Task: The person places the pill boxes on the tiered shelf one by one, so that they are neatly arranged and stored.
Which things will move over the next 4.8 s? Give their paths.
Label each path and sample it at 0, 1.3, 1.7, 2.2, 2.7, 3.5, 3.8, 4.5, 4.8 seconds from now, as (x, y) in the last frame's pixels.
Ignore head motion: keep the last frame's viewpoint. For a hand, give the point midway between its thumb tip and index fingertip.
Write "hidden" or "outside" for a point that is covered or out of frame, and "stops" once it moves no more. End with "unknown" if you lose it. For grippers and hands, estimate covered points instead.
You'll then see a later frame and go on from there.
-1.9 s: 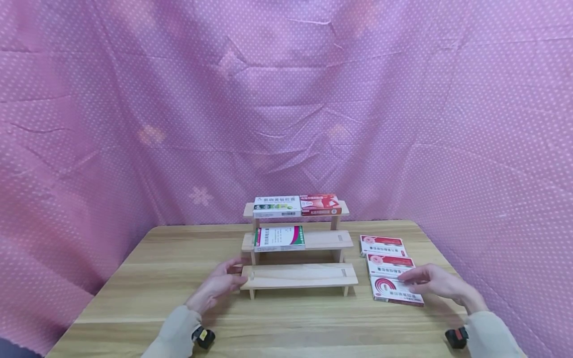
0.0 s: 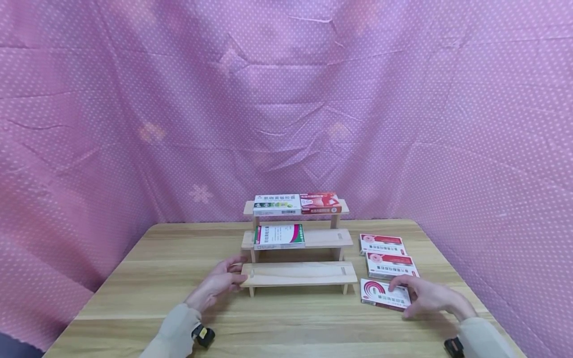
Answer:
white pill box with red arc logo: (386, 293) (391, 269) (387, 261) (378, 252) (364, 246) (341, 239) (337, 238) (330, 235) (327, 234)
right hand: (392, 303) (401, 273) (399, 261) (390, 255) (376, 249) (354, 242) (348, 240) (340, 234) (337, 233)

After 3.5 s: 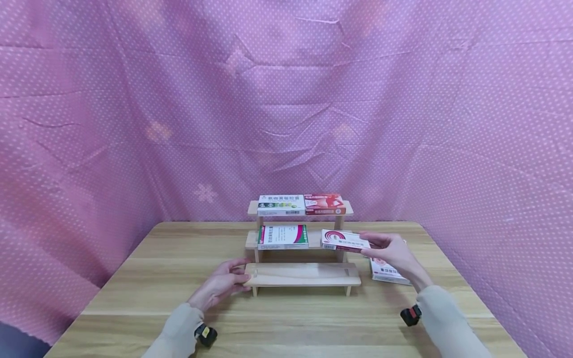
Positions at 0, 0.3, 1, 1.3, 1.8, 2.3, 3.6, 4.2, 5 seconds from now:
white pill box with red arc logo: (345, 241) (340, 239) (333, 236) (331, 235) stops
right hand: (357, 243) (352, 241) (344, 235) (341, 234) (338, 235) (337, 236) (343, 234) (364, 242) (383, 255)

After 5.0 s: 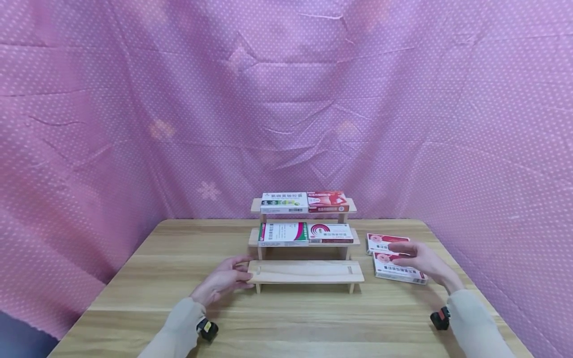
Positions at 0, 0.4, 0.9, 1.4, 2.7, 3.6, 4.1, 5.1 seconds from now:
white pill box with red stripe: (398, 267) (398, 267) (399, 268) (399, 271) (394, 268) (382, 268) (370, 266) (343, 269)
right hand: (386, 253) (394, 259) (396, 266) (400, 269) (402, 270) (392, 269) (380, 266) (355, 268)

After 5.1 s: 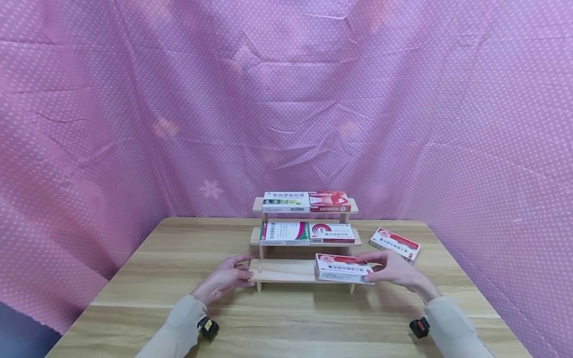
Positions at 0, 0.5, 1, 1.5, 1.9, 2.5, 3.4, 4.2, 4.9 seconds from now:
white pill box with red stripe: (345, 268) (333, 268) (320, 271) (303, 271) (295, 270) (290, 270) (285, 271) stops
right hand: (356, 268) (343, 268) (329, 270) (312, 270) (304, 270) (300, 270) (298, 273) (297, 273) (306, 270)

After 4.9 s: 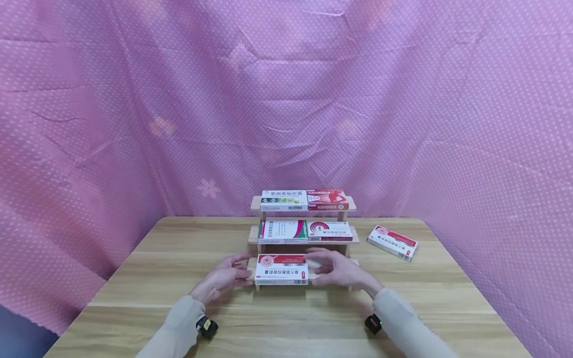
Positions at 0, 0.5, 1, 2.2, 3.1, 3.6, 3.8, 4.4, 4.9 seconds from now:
right hand: (304, 268) (321, 269) (345, 259) (384, 248) (398, 251) (397, 253) stops

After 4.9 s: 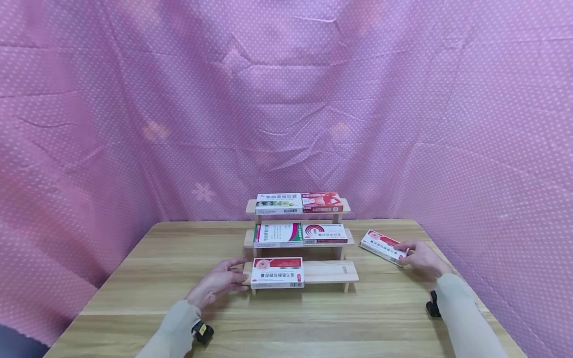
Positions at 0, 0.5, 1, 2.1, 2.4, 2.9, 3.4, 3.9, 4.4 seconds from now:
white pill box with red stripe: (384, 248) (383, 252) (383, 255) (375, 264) (365, 267) (348, 270) (336, 269) (331, 269) (330, 269)
right hand: (393, 257) (392, 259) (394, 260) (389, 267) (380, 269) (364, 272) (351, 273) (346, 272) (345, 271)

